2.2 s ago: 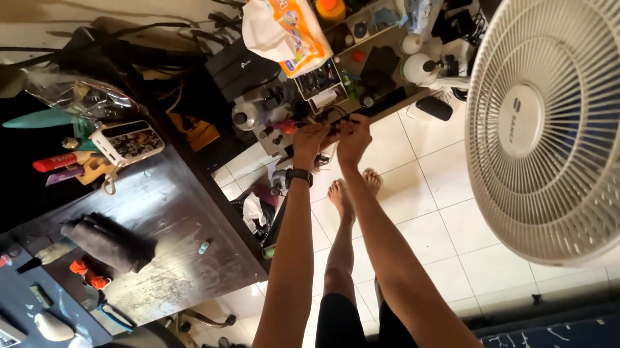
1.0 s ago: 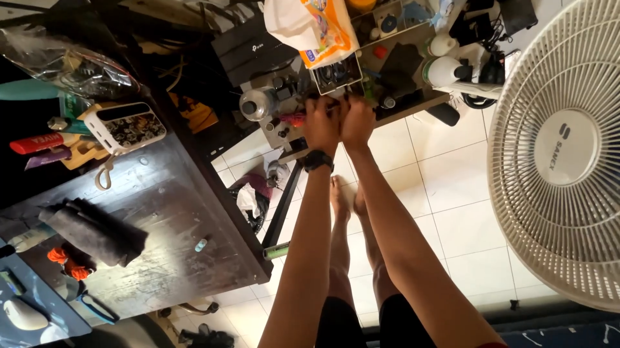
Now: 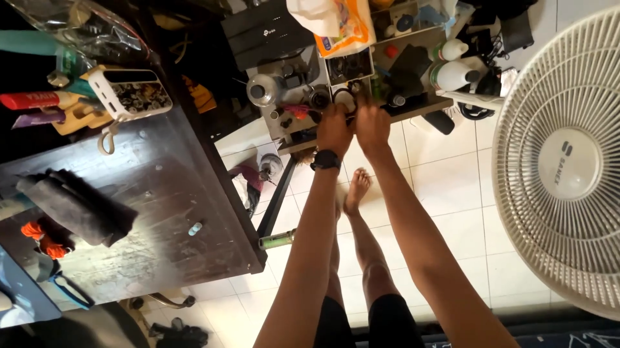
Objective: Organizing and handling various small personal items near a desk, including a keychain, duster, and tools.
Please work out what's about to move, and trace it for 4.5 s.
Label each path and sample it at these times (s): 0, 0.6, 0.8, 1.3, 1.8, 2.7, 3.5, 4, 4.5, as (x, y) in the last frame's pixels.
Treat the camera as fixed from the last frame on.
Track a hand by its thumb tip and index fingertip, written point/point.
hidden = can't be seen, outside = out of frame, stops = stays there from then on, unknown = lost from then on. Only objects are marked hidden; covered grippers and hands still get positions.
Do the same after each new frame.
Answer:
orange-handled pliers: hidden hidden hidden (345, 94) (374, 164) (381, 177) (415, 161) (404, 169) (397, 208)
left hand: (355, 118)/(345, 112) (350, 121)/(344, 114) (350, 117)/(341, 110) (340, 111)/(340, 109) (350, 104)/(348, 95) (347, 141)/(351, 136) (347, 122)/(339, 106) (349, 123)/(349, 112) (384, 186)/(389, 181)
right hand: (361, 111)/(362, 91) (354, 105)/(363, 99) (359, 106)/(359, 107) (359, 114)/(359, 118) (368, 183)/(384, 189) (396, 181)/(395, 182) (427, 184)/(421, 180) (417, 193)/(412, 188) (415, 231)/(408, 228)

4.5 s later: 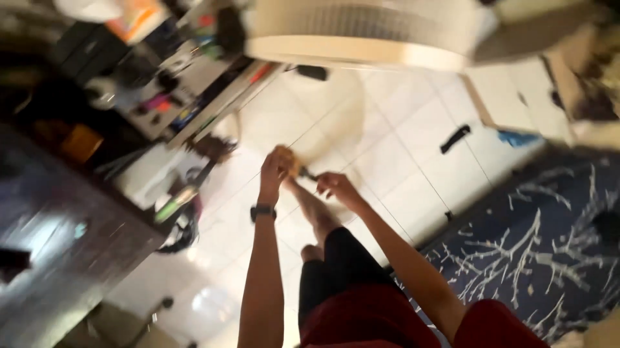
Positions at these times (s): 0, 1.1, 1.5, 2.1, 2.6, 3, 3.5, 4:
orange-handled pliers: (296, 167) (606, 89) outside outside hidden hidden hidden hidden
left hand: (276, 154)/(283, 149) (537, 122)/(535, 123) (565, 103)/(563, 104) (537, 96)/(537, 96) (468, 116)/(454, 113) (395, 280)/(390, 266) (337, 333)/(339, 318) (272, 263)/(274, 256)
right hand: (322, 179)/(318, 180) (586, 107)/(579, 107) outside/(617, 73) (614, 67)/(616, 64) (490, 140)/(479, 139) (447, 260)/(438, 256) (405, 286)/(395, 284) (309, 182)/(310, 183)

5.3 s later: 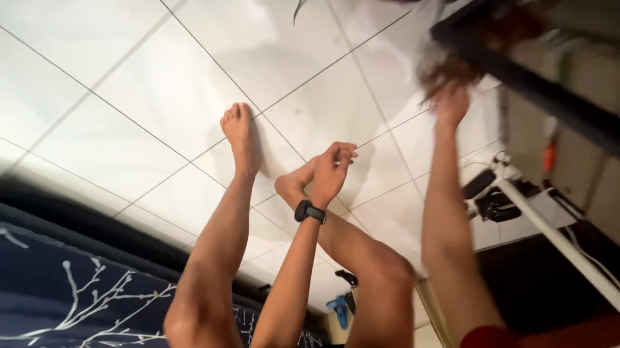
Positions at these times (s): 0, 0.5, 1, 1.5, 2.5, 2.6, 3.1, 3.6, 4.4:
brown feather duster: (449, 70) (374, 195) (498, 175) outside outside (570, 38) outside outside (608, 148)
left hand: (348, 152)/(354, 148) (401, 224)/(384, 189) outside/(616, 217) outside unknown
right hand: (454, 77)/(449, 81) (402, 234)/(401, 225) (518, 308)/(503, 290) outside/(619, 328) outside outside outside outside outside

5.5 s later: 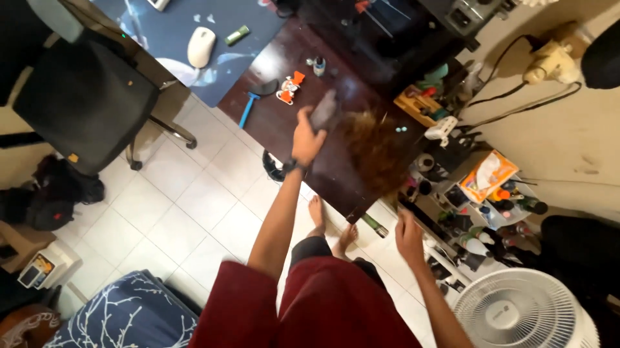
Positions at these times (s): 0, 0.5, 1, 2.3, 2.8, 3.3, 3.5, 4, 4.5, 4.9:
brown feather duster: (376, 155) (326, 130) (328, 175) (299, 153) (284, 154) stops
gray cloth: (325, 110) (237, 163) (351, 107) (346, 119) stops
orange paracord keychain: (291, 87) (291, 87) (291, 87) (291, 87) (291, 87) (279, 81) (276, 113) (246, 214) (172, 247) (101, 237)
cartoon mouse keychain charm: (289, 86) (289, 86) (289, 86) (261, 77) (296, 124) stops
left hand: (322, 128)/(311, 106) (222, 168)/(226, 155) (344, 115)/(341, 101) (261, 78)/(262, 73) (289, 128)/(294, 108) (279, 89)/(272, 84) (272, 118)/(274, 111) (234, 229)/(232, 215) (164, 252)/(164, 244) (90, 242)/(85, 232)
right hand: (399, 218)/(400, 209) (355, 185)/(356, 179) (368, 217)/(370, 214) (347, 190)/(348, 186) (338, 173)/(338, 156) (328, 201)/(327, 189) (316, 204)/(311, 197) (250, 218)/(251, 210) (180, 276)/(180, 271) (124, 295)/(139, 291)

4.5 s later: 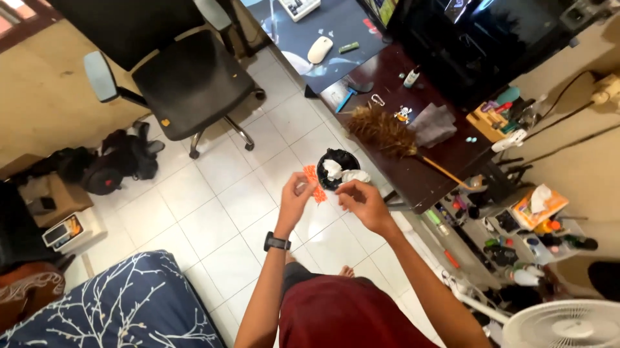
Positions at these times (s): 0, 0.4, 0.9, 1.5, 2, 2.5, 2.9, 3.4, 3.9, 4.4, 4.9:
orange paracord keychain: (314, 184) (257, 154) (213, 60) (226, 14) outside outside outside outside outside outside outside
silver carabiner: (377, 100) (377, 100) (377, 100) (366, 83) (376, 88) (350, 42) outside outside outside outside outside
left hand: (314, 183)/(311, 178) (268, 155)/(262, 148) (229, 71)/(225, 60) (235, 31)/(234, 22) (228, 15)/(227, 5) outside outside outside outside outside outside
right hand: (341, 197)/(338, 194) (301, 198)/(309, 200) (266, 75)/(274, 80) (378, 80)/(377, 77) (373, 85)/(379, 86) (341, 44)/(350, 40) outside outside outside outside outside

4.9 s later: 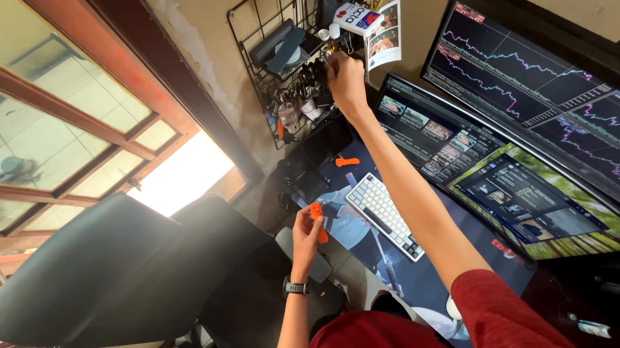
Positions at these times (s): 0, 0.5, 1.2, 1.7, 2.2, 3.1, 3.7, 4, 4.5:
silver carabiner: (326, 53) (321, 53) (324, 60) hidden hidden (339, 204) (338, 213) (342, 214) (322, 209)
left hand: (321, 217)/(317, 207) (318, 217)/(314, 208) (318, 220)/(312, 209) (318, 222)/(314, 212) (315, 222)/(309, 211) (331, 221)/(330, 209) (335, 221)/(331, 215) (333, 221)/(329, 214) (318, 210)/(321, 212)
right hand: (327, 66)/(330, 64) (320, 62)/(331, 61) (322, 69)/(327, 68) (315, 70)/(321, 74) (324, 67)/(328, 68) (341, 207)/(350, 205) (342, 218)/(350, 214) (345, 219)/(354, 213) (323, 171)/(323, 169)

